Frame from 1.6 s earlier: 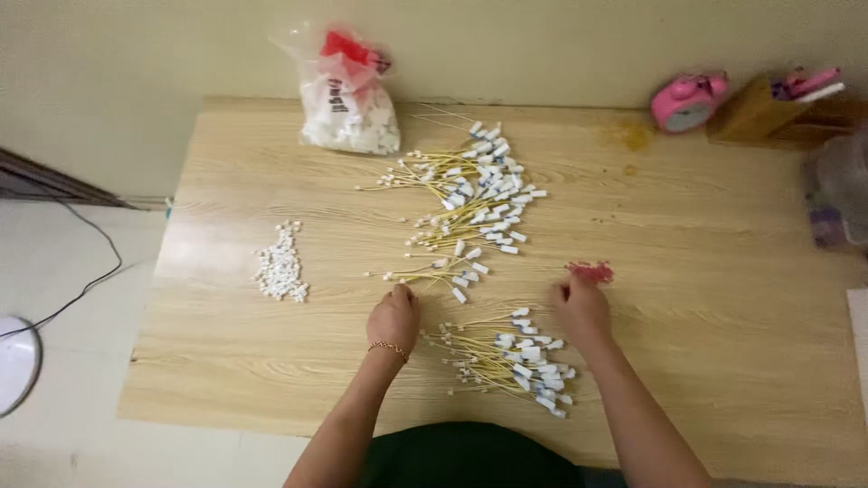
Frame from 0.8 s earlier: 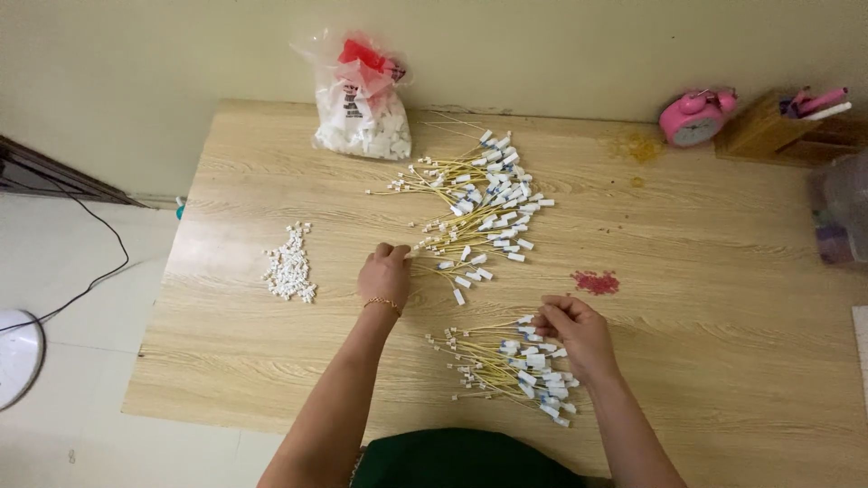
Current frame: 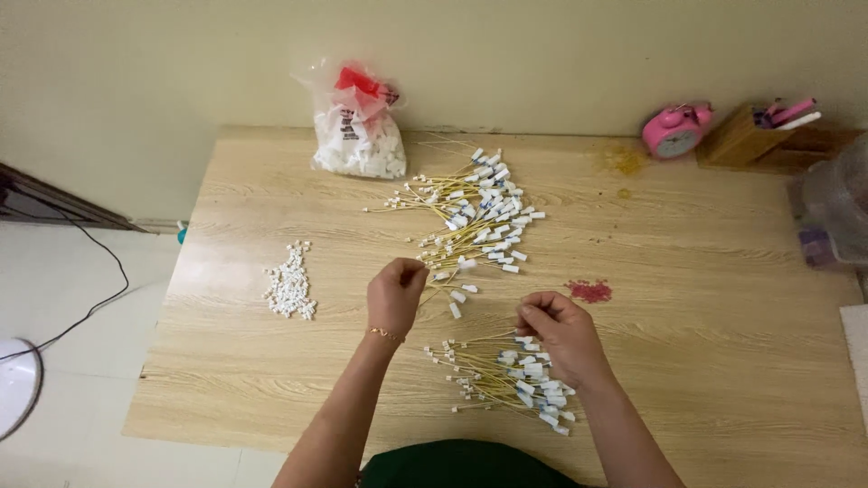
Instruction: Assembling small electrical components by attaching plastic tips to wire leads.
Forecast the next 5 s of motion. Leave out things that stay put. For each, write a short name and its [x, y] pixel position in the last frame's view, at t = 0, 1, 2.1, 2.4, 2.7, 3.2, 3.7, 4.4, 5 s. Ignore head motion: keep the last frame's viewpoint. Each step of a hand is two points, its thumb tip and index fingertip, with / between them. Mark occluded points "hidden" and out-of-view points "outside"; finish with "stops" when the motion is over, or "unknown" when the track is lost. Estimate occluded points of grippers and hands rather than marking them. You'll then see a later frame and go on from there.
yellow wire with white connector: [439, 270] [479, 292] [490, 317] [471, 340] [471, 350] [480, 346] [490, 345] [479, 337] [491, 343]
left hand: [426, 271]/[421, 269] [480, 299]/[476, 281] [483, 316]/[482, 290] [465, 342]/[467, 319] [465, 358]/[469, 342] [467, 343]/[469, 319] [460, 339]/[467, 312] [462, 335]/[460, 309] [470, 339]/[471, 322]
right hand: [529, 309]/[524, 305] [495, 308]/[495, 294] [497, 324]/[492, 318] [479, 347]/[476, 344] [477, 359]/[476, 356] [485, 348]/[479, 347] [479, 349]/[474, 341] [495, 336]/[487, 330] [528, 320]/[524, 316]

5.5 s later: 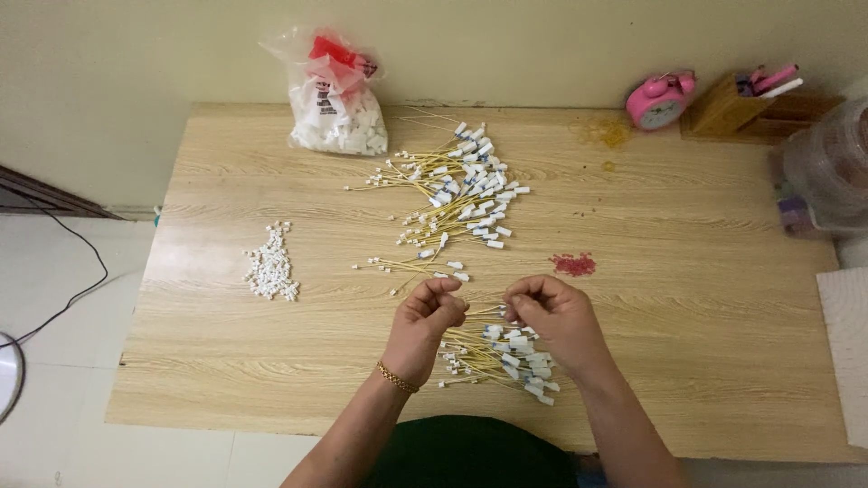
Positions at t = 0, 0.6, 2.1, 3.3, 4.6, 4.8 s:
left hand: [460, 305]/[458, 288] [460, 303]/[458, 283] [469, 312]/[470, 290] [397, 306]/[390, 294] [380, 270]/[379, 270] [380, 266]/[379, 258]
right hand: [519, 300]/[511, 298] [487, 309]/[485, 299] [480, 318]/[481, 313] [545, 287]/[553, 288] [552, 305]/[555, 306] [553, 305]/[555, 302]

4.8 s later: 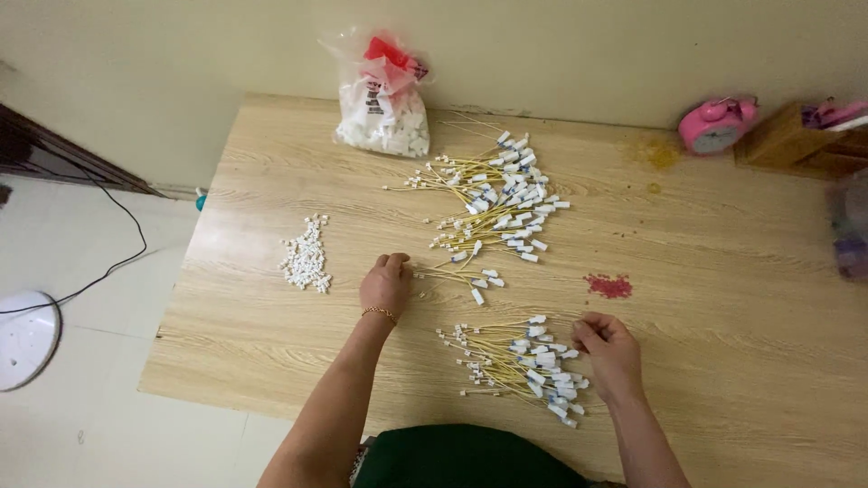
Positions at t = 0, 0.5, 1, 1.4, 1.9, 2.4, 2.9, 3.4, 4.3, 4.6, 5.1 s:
yellow wire with white connector: [442, 274] [445, 273] [505, 291] [522, 315] [529, 329] [526, 337] [501, 329] hidden hidden hidden hidden
yellow wire with white connector: hidden hidden hidden hidden hidden hidden hidden [445, 286] [453, 269] [471, 266] [503, 317]
left hand: [406, 267]/[405, 259] [417, 263]/[412, 261] [487, 287]/[490, 279] [504, 309]/[506, 286] [513, 322]/[514, 290] [499, 334]/[503, 295] [465, 346]/[462, 329] [394, 287]/[393, 272] [430, 275]/[429, 271] [451, 279]/[455, 271] [493, 302]/[497, 290]
right hand: [581, 323]/[583, 320] [574, 321]/[569, 311] [535, 318]/[532, 305] [528, 322]/[526, 308] [527, 333]/[530, 323] [520, 340]/[516, 333] [536, 320]/[541, 320] [583, 307]/[588, 307] [563, 303]/[559, 297] [551, 302]/[542, 292] [550, 314]/[540, 307]

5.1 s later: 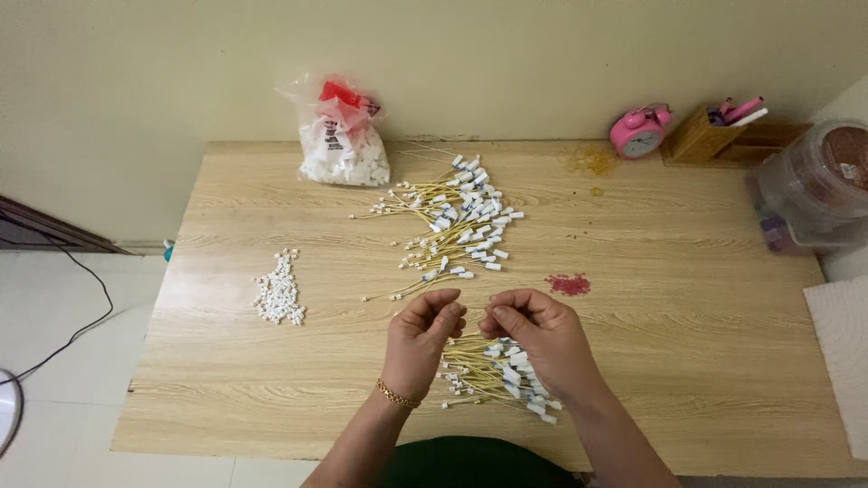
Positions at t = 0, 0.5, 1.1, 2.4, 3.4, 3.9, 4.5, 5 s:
yellow wire with white connector: [468, 323] [474, 321] [481, 327] [473, 341] hidden hidden hidden hidden
yellow wire with white connector: [411, 285] [411, 285] [411, 285] [411, 285] [411, 285] [411, 290] [462, 302] [475, 311]
left hand: [455, 308]/[457, 297] [460, 314]/[457, 294] [471, 327]/[467, 297] [450, 353]/[447, 340] [359, 307]/[355, 306] [386, 290]/[384, 286] [450, 303]/[449, 293] [462, 313]/[459, 300]
right hand: [503, 310]/[494, 305] [488, 326]/[485, 315] [482, 333]/[482, 324] [502, 323]/[506, 323] [551, 315]/[555, 321] [519, 308]/[512, 309] [482, 310]/[478, 298] [477, 314]/[478, 305]

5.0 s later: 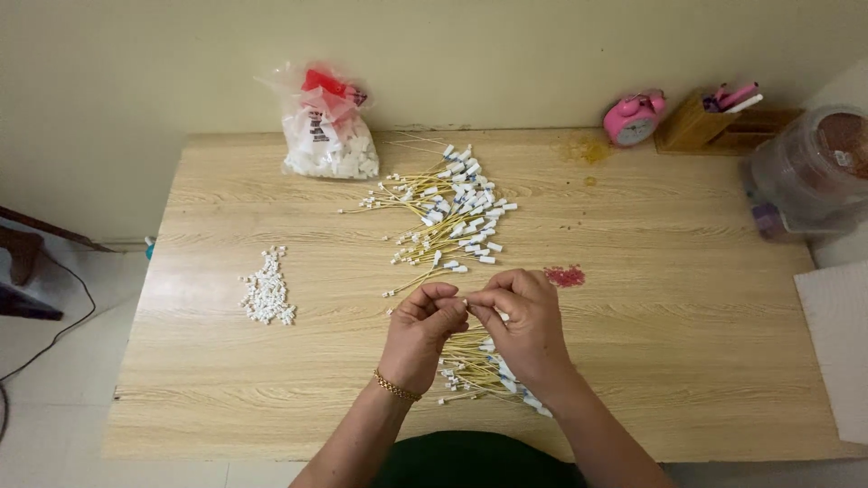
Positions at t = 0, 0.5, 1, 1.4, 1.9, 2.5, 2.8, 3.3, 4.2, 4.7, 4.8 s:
yellow wire with white connector: [468, 305] [470, 312] [457, 339] hidden hidden hidden hidden hidden hidden hidden hidden
yellow wire with white connector: hidden hidden [427, 281] [427, 281] [428, 287] [426, 290] [425, 288] [435, 281] [462, 304] [470, 308] [468, 307]
left hand: [456, 306]/[452, 293] [459, 310]/[457, 293] [447, 348]/[447, 333] [393, 316]/[390, 307] [392, 309]/[390, 306] [391, 306]/[388, 304] [395, 303]/[397, 297] [414, 298]/[413, 298] [450, 298]/[458, 297] [457, 301]/[457, 296] [457, 302]/[455, 294]
right hand: [471, 307]/[472, 298] [475, 314]/[472, 307] [459, 346]/[458, 342] [469, 331]/[467, 325] [561, 319]/[562, 304] [529, 313]/[532, 307] [514, 313]/[517, 309] [515, 311]/[520, 310] [489, 301]/[481, 298] [483, 308]/[479, 306] [484, 308]/[478, 304]

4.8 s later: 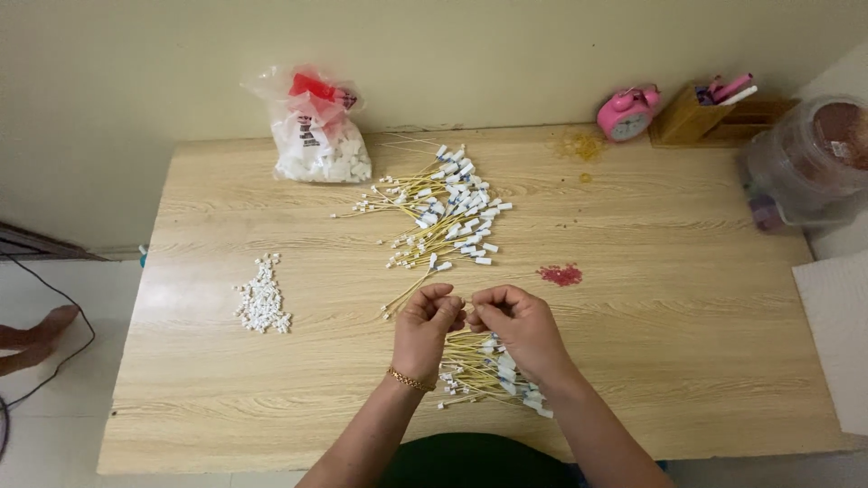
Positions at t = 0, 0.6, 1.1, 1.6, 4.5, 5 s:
yellow wire with white connector: [467, 308] [471, 305] [479, 308] [482, 303] [528, 305] [528, 305]
left hand: [454, 301]/[452, 292] [461, 303]/[455, 291] [469, 309]/[465, 297] [473, 307]/[469, 293] unknown
right hand: [482, 306]/[476, 302] [479, 308]/[477, 300] [483, 314]/[481, 304] [486, 310]/[485, 303] [567, 309]/[569, 296] [570, 315]/[571, 304]

